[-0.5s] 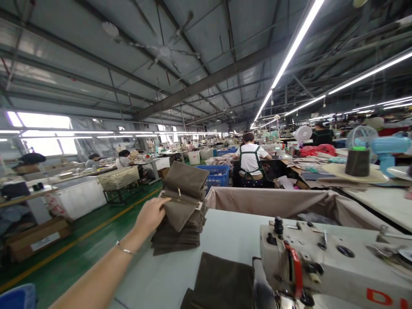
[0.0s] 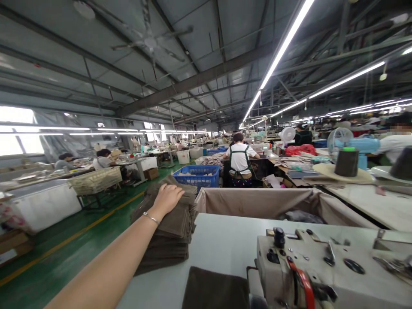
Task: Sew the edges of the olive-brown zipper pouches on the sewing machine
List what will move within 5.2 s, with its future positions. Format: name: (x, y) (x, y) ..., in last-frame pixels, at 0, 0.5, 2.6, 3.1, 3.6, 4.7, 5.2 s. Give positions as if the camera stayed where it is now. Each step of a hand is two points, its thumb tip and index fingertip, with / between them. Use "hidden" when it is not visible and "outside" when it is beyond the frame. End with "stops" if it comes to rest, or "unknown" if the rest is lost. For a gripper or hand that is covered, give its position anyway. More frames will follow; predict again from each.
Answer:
olive-brown zipper pouch: (216, 290) outside outside outside outside outside outside
left hand: (185, 188)/(183, 184) outside unknown

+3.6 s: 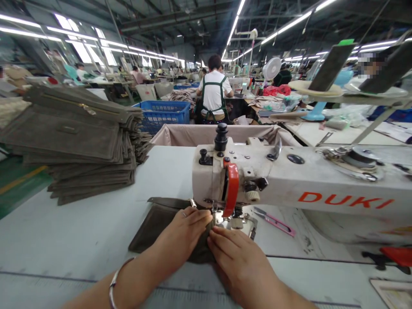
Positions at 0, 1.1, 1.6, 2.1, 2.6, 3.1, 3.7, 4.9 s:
olive-brown zipper pouch: (174, 230) (176, 228) (175, 226) (174, 224) (178, 217) (178, 218) (179, 218) (180, 203)
left hand: (202, 229)/(214, 221) (205, 262)/(215, 234) (196, 234)/(209, 224) (200, 246)/(219, 234) (204, 240)/(216, 235) (208, 242)/(217, 244) (210, 241)/(217, 246) (211, 222)/(213, 226)
right hand: (214, 253)/(204, 241) (261, 264)/(229, 248) (221, 264)/(212, 248) (216, 272)/(211, 265) (222, 258)/(212, 253) (225, 257)/(213, 254) (231, 259)/(214, 254) (224, 246)/(214, 229)

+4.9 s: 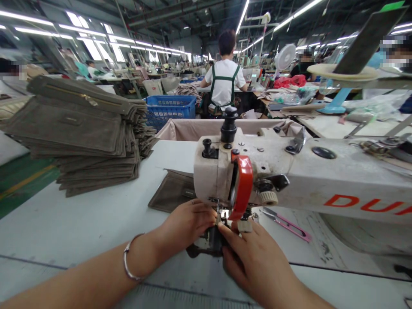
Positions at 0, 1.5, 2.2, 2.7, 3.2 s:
olive-brown zipper pouch: (183, 199) (175, 246) (184, 271) (187, 267) (190, 260)
left hand: (216, 221)/(217, 226) (202, 215)/(215, 216) (204, 226)/(218, 227) (208, 229)/(217, 227) (203, 308)/(217, 257)
right hand: (230, 248)/(218, 229) (225, 246)/(213, 224) (228, 253)/(212, 230) (226, 250)/(215, 238) (226, 277)/(221, 271)

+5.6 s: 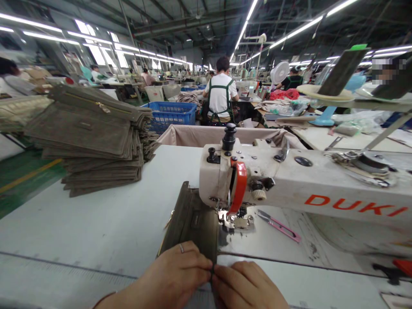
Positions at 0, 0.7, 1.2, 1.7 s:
olive-brown zipper pouch: (192, 233) (195, 209) (195, 197) (195, 198)
left hand: (206, 271)/(220, 282) (207, 235)/(218, 239) (211, 214)/(217, 218) (211, 213)/(216, 216)
right hand: (222, 282)/(213, 278) (225, 248)/(213, 238) (225, 239)/(215, 228) (225, 238)/(216, 231)

